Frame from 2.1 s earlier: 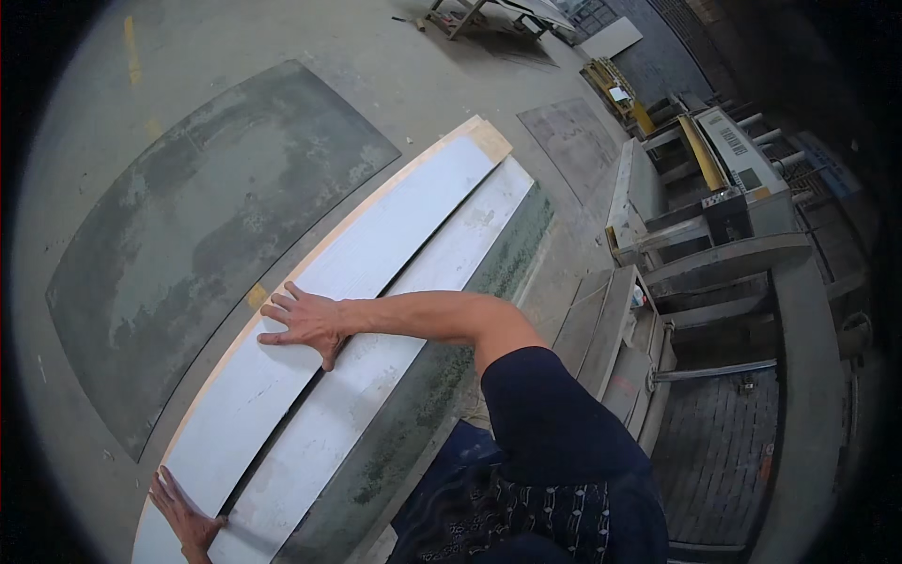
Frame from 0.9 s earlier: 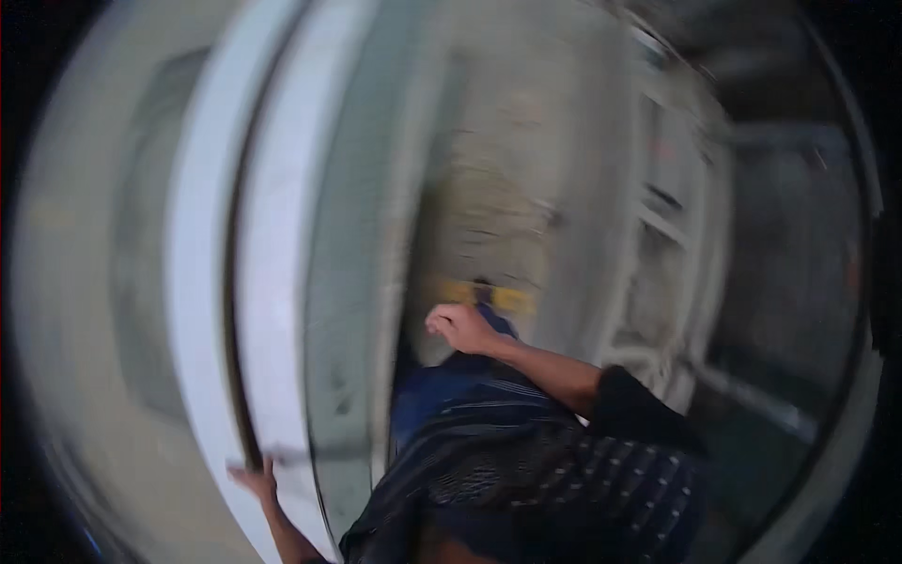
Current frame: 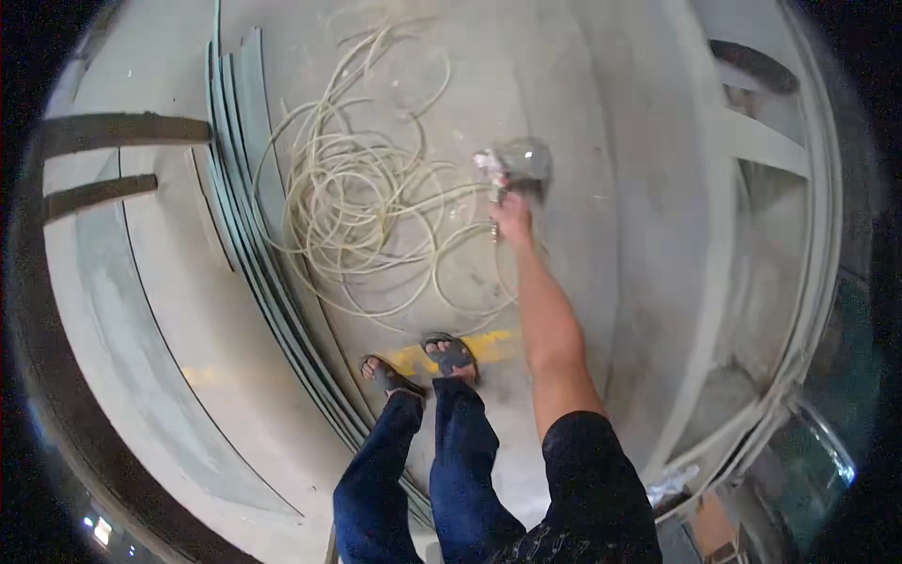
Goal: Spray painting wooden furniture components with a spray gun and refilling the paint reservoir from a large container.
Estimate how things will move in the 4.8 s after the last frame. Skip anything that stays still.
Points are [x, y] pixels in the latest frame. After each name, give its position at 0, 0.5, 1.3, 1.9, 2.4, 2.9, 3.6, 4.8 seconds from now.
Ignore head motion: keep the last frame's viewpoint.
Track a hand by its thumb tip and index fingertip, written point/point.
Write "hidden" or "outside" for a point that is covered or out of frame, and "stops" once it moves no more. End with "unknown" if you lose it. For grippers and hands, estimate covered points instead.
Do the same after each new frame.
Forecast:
metal spray gun with paint cup and air hose: [507, 172] [541, 180] hidden hidden hidden hidden hidden hidden
left hand: [372, 557]/[365, 548] [405, 546]/[409, 543] [408, 543]/[419, 537] [462, 552]/[474, 545] [471, 549]/[485, 541] [399, 547]/[411, 546] [397, 558]/[409, 559] [423, 551]/[437, 548]
right hand: [484, 211]/[496, 209] [529, 224]/[531, 210] unknown

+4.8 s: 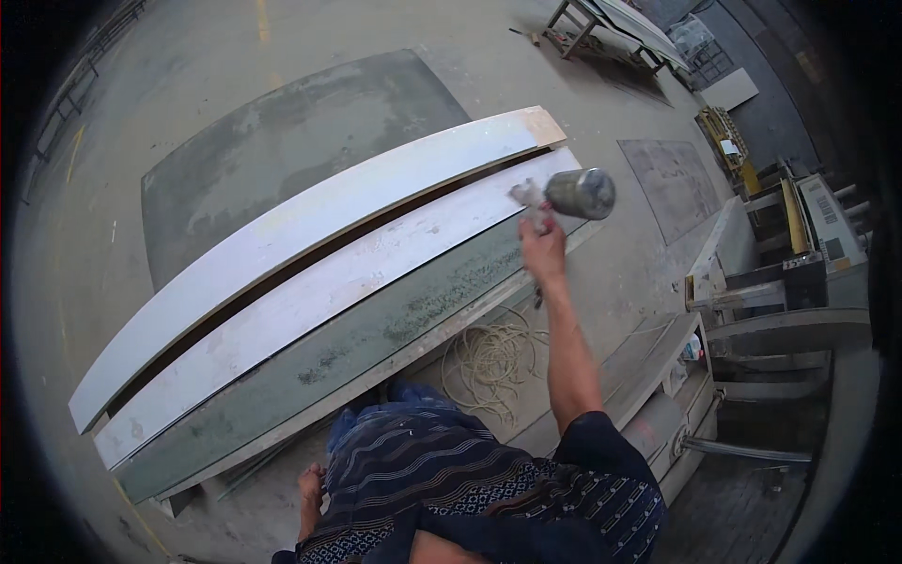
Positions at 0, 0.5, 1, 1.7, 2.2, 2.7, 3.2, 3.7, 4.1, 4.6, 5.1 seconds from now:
metal spray gun with paint cup and air hose: [555, 199] [511, 223] [600, 199] [418, 270] [594, 184] [477, 214] [232, 338] [367, 225] [304, 281] [120, 358] [80, 384]
left hand: [318, 465]/[323, 473] [308, 421]/[313, 435] [293, 446]/[299, 458] [263, 459]/[267, 468] [285, 471]/[293, 479] [275, 474]/[283, 483] [247, 499]/[256, 506] [286, 523]/[290, 530] [247, 504]/[256, 511] [226, 526]/[232, 532] [242, 531]/[247, 535]
right hand: [519, 221]/[526, 220] [486, 248]/[489, 263] [567, 209]/[569, 218] [399, 307]/[407, 320] [564, 187]/[566, 198] [450, 238]/[457, 260] [228, 372]/[239, 377] [341, 249]/[356, 269] [289, 307]/[307, 324] [129, 380]/[144, 393] [88, 403]/[99, 409]

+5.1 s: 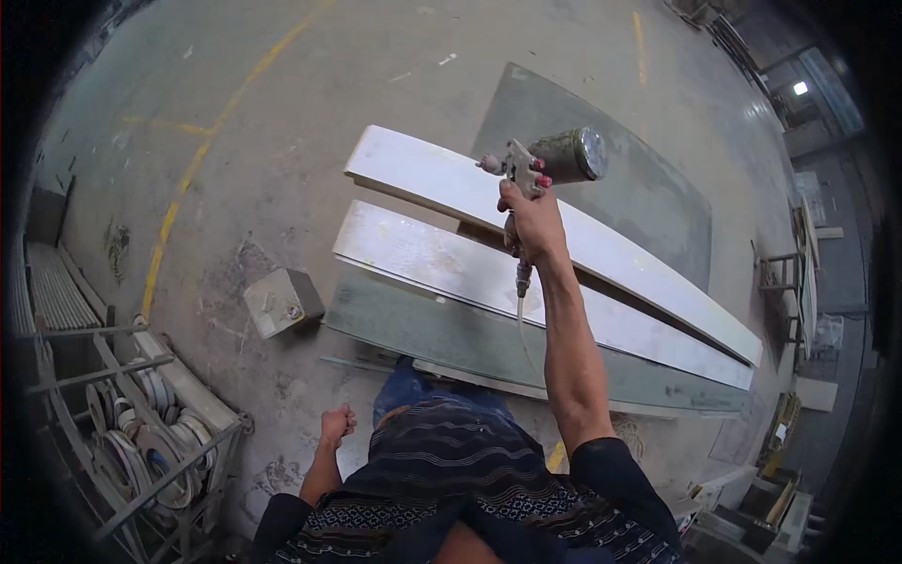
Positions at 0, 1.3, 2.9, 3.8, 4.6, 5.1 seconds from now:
metal spray gun with paint cup and air hose: [538, 165] [700, 323] [681, 337] [623, 301] [663, 337] [481, 233]
left hand: [346, 405]/[350, 414] [329, 371]/[330, 383] [333, 373]/[334, 384] [338, 377]/[339, 388] [341, 390]/[342, 402] [326, 392]/[328, 404]
right hand: [509, 183]/[513, 206] [676, 313]/[667, 327] [656, 335]/[646, 350] [590, 307]/[581, 325] [634, 340]/[625, 354] [440, 259]/[443, 283]

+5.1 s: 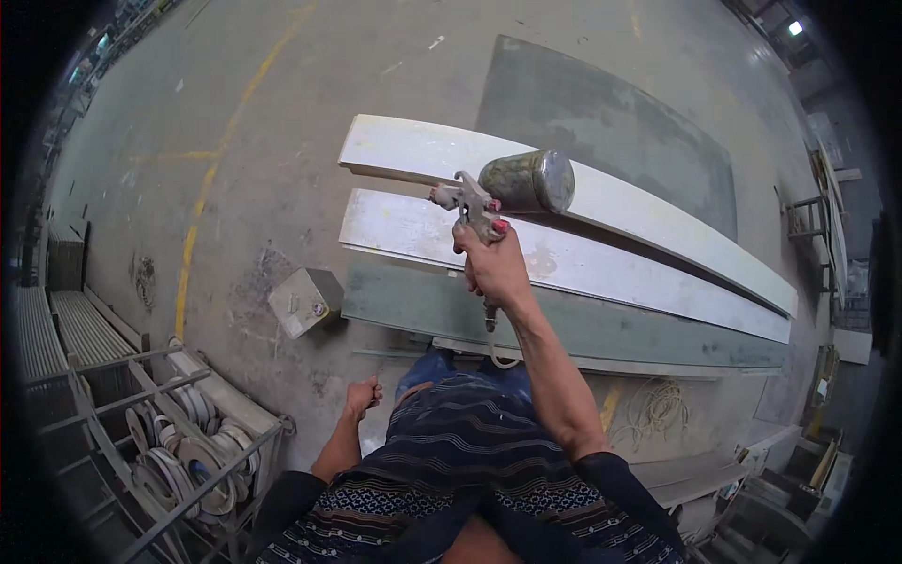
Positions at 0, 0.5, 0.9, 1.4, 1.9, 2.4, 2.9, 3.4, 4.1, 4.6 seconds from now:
metal spray gun with paint cup and air hose: [498, 196] [662, 280] [742, 324] [698, 292] [514, 167] [545, 196] [748, 308] [782, 340] [765, 340] [788, 358]
left hand: [375, 376]/[378, 387] [388, 365]/[389, 375] [405, 352]/[403, 365] [404, 354]/[404, 364] [377, 372]/[380, 381] [392, 360]/[391, 370] [423, 362]/[422, 372] [465, 376]/[456, 379] [502, 349]/[499, 358] [559, 375]/[558, 383]
right hand: [464, 225]/[470, 248] [631, 288]/[624, 304] [721, 308]/[713, 317] [662, 293]/[656, 308] [472, 195]/[477, 216] [510, 221]/[512, 236] [727, 302]/[719, 313] [769, 331]/[762, 339] [747, 336]/[742, 345] [780, 351]/[776, 353]

